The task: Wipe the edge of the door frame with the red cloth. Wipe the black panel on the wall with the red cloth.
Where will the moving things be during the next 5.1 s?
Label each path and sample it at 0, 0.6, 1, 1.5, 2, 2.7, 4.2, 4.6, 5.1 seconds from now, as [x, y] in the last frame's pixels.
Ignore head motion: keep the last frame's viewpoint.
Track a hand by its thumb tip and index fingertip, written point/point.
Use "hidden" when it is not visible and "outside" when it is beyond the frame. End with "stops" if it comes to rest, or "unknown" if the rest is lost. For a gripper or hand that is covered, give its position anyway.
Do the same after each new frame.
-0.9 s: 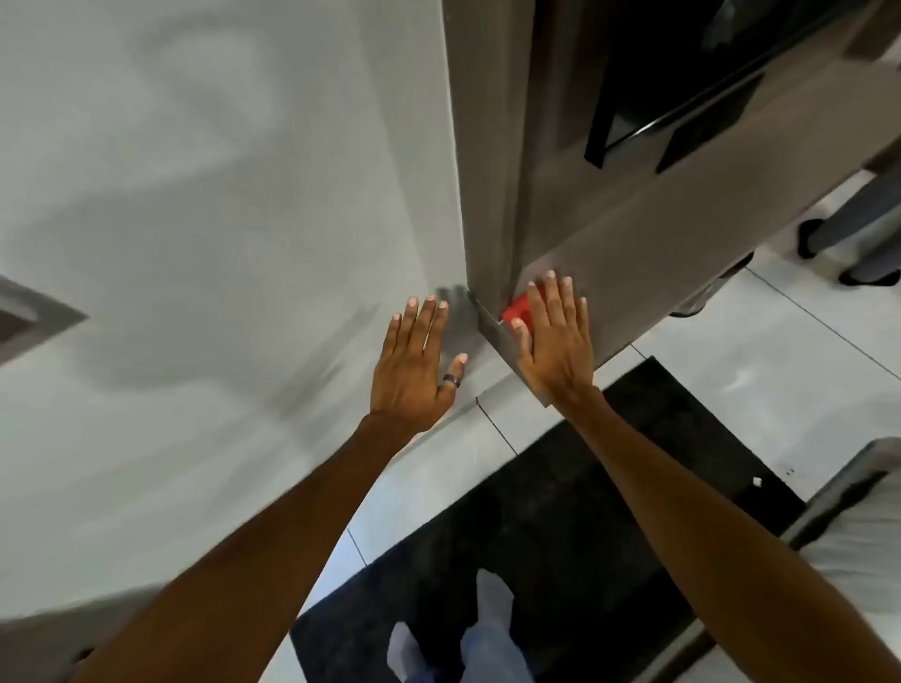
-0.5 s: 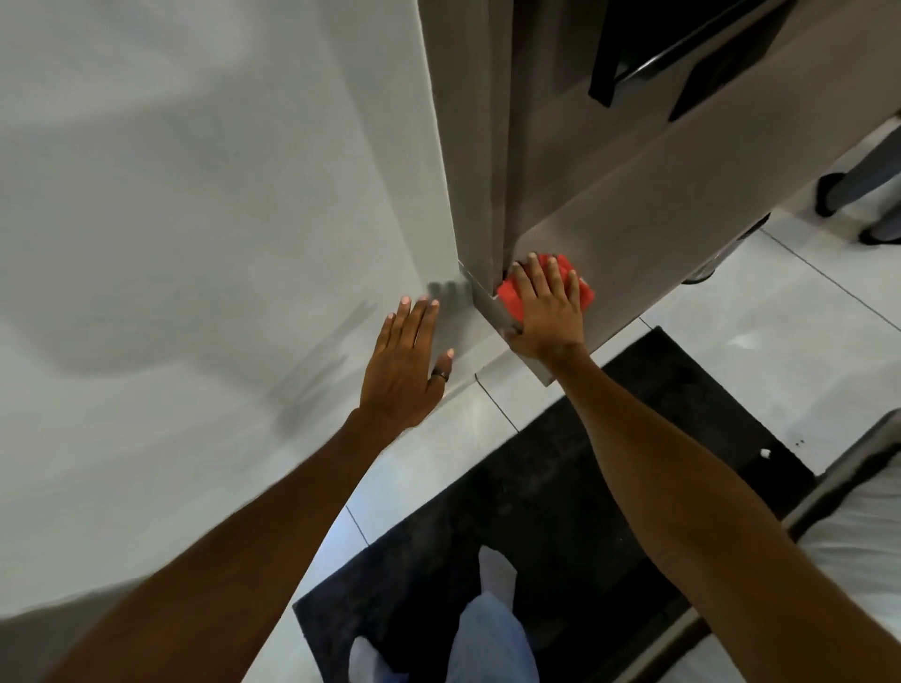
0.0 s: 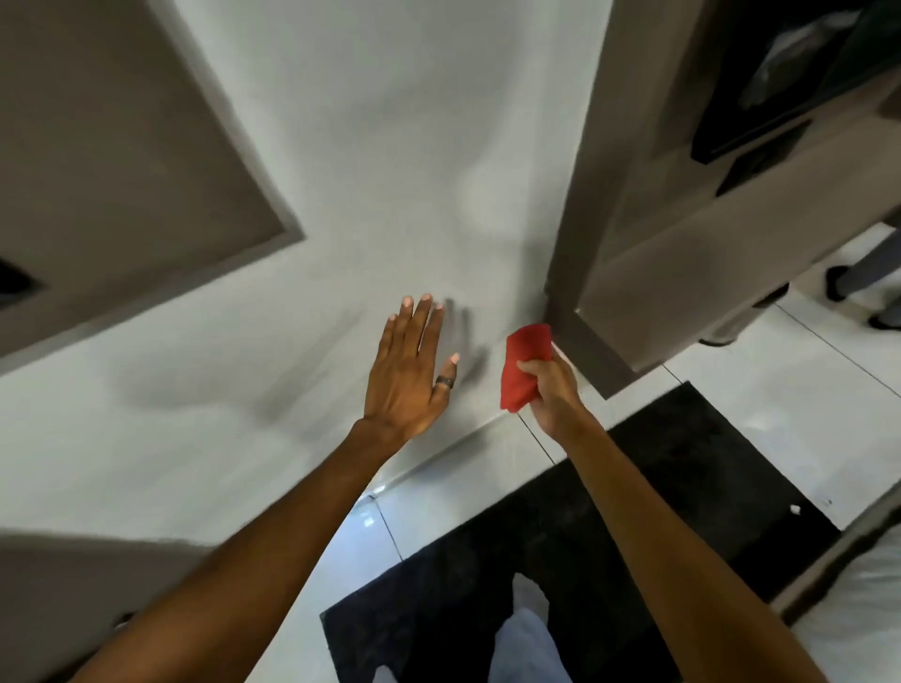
red cloth: [525, 363] outside outside outside outside outside outside outside outside
left hand: [453, 351]/[433, 303] outside outside outside outside outside outside outside outside
right hand: [517, 368]/[521, 346] outside outside outside outside outside outside outside outside

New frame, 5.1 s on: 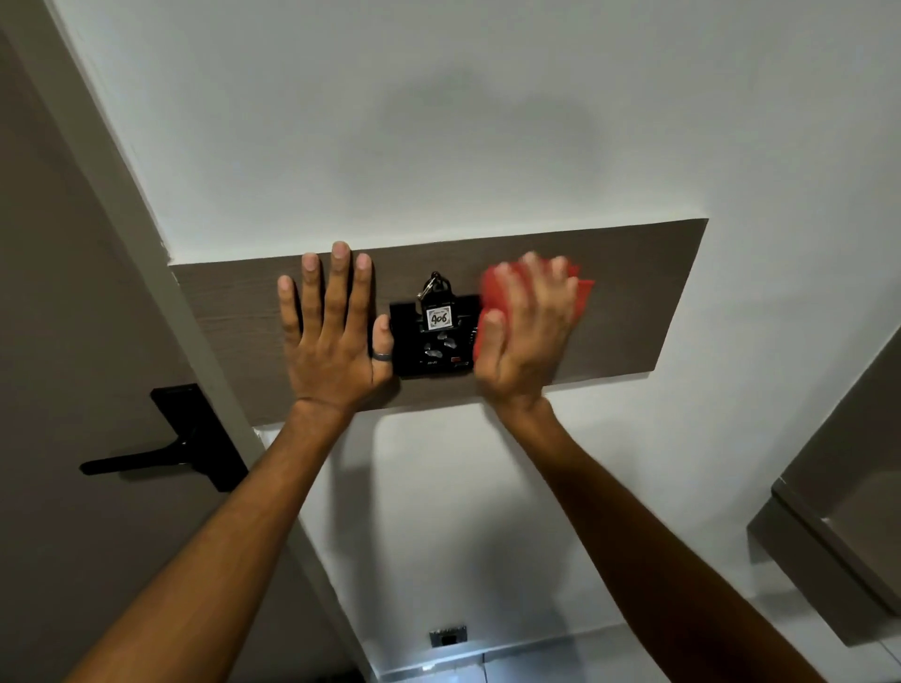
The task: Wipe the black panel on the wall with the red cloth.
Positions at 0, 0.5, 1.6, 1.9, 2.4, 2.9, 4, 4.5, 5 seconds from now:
red cloth: [532, 299] [511, 312] [533, 301] [511, 341] [511, 317] [456, 342] [483, 340] [501, 321] [504, 309]
right hand: [503, 303]/[515, 262] [478, 330]/[481, 294] [509, 303]/[510, 278] [474, 361]/[482, 326] [464, 332]/[482, 293] [411, 362]/[409, 325] [440, 348]/[452, 311] [463, 320]/[469, 286] [461, 314]/[467, 280]

